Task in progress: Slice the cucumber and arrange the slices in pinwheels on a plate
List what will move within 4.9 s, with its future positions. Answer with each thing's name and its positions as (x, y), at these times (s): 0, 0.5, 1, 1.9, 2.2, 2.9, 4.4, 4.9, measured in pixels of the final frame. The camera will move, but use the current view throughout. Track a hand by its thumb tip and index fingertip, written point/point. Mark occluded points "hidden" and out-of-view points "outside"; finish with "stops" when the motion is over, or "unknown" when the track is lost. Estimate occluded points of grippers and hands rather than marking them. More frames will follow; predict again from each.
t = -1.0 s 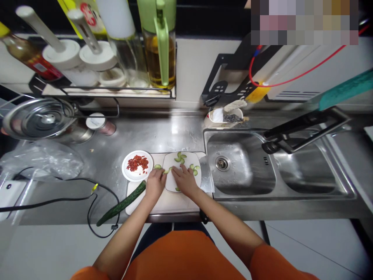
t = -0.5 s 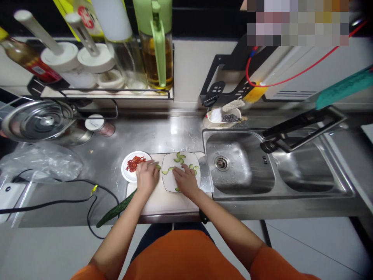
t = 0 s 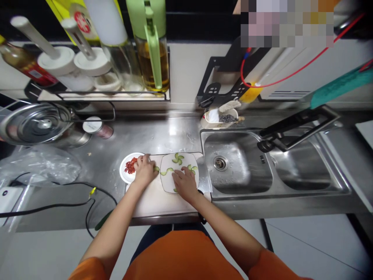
half-moon cucumber slice: (157, 169) (157, 171) (160, 170) (165, 167) stops
left hand: (156, 169)/(155, 167) (155, 169)/(156, 171) (162, 171)/(163, 170) (166, 168)/(165, 167) stops
right hand: (176, 178)/(173, 175) (175, 177)/(172, 175) (168, 172)/(165, 171) (173, 173)/(171, 173) (173, 172)/(170, 173) (172, 172)/(171, 174) (171, 176)/(170, 176) (170, 176)/(167, 174)

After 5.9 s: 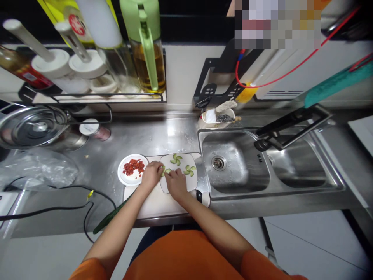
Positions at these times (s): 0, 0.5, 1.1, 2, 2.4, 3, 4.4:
left hand: (162, 168)/(164, 166) (147, 169)/(149, 166) (139, 175)/(140, 175) (165, 173)/(165, 176) (165, 174)/(165, 175) (165, 174)/(165, 175) (163, 177)/(162, 177)
right hand: (168, 177)/(165, 175) (172, 183)/(169, 181) (172, 191)/(171, 192) (173, 179)/(172, 181) (171, 177)/(170, 179) (169, 177)/(167, 176) (171, 177)/(168, 177)

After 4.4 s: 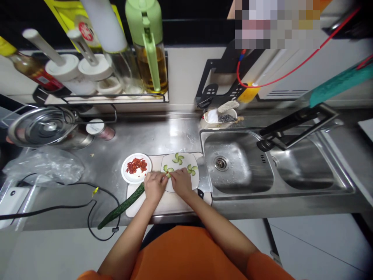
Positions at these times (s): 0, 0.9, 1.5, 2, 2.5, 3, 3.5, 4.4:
left hand: (165, 175)/(164, 176) (141, 173)/(140, 174) (176, 161)/(177, 161) stops
right hand: (173, 176)/(170, 176) (176, 179)/(173, 177) (184, 167)/(181, 165) (181, 160)/(180, 161) stops

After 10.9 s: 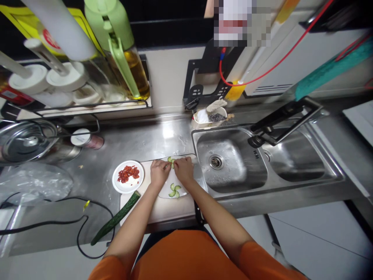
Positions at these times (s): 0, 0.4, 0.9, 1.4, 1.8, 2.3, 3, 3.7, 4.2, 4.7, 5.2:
small red chili piece: hidden hidden hidden hidden (139, 178) (184, 173) stops
left hand: (169, 164)/(170, 163) (169, 164)/(170, 163) (136, 179)/(136, 179) (134, 177)/(134, 178) (140, 178)/(141, 178) (183, 173)/(183, 175) (184, 173)/(185, 174) stops
right hand: (175, 163)/(174, 164) (174, 163)/(174, 164) (178, 182)/(177, 183) (176, 186)/(176, 188) (182, 184)/(181, 185) (191, 177)/(190, 177) (190, 175)/(189, 176) (188, 173)/(186, 174) stops

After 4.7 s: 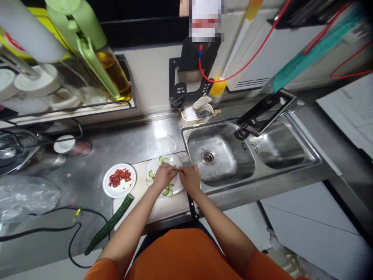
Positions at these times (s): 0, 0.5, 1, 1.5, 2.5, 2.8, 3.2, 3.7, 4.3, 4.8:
small red chili piece: hidden hidden hidden hidden hidden hidden hidden (154, 187) (168, 189) (168, 189)
left hand: (176, 171)/(177, 170) (176, 171)/(178, 170) (175, 171)/(177, 170) (175, 171)/(177, 170) (159, 178)/(159, 176) (123, 185)/(124, 184) (125, 182)/(126, 181) (151, 189)/(152, 188) (167, 190)/(167, 191) (167, 190)/(168, 190)
right hand: (180, 170)/(179, 170) (181, 169)/(180, 170) (179, 170)/(179, 172) (179, 171)/(178, 171) (182, 176)/(179, 175) (176, 187)/(174, 187) (174, 189)/(171, 188) (176, 188)/(174, 187) (172, 190)/(172, 190) (172, 191)/(170, 190)

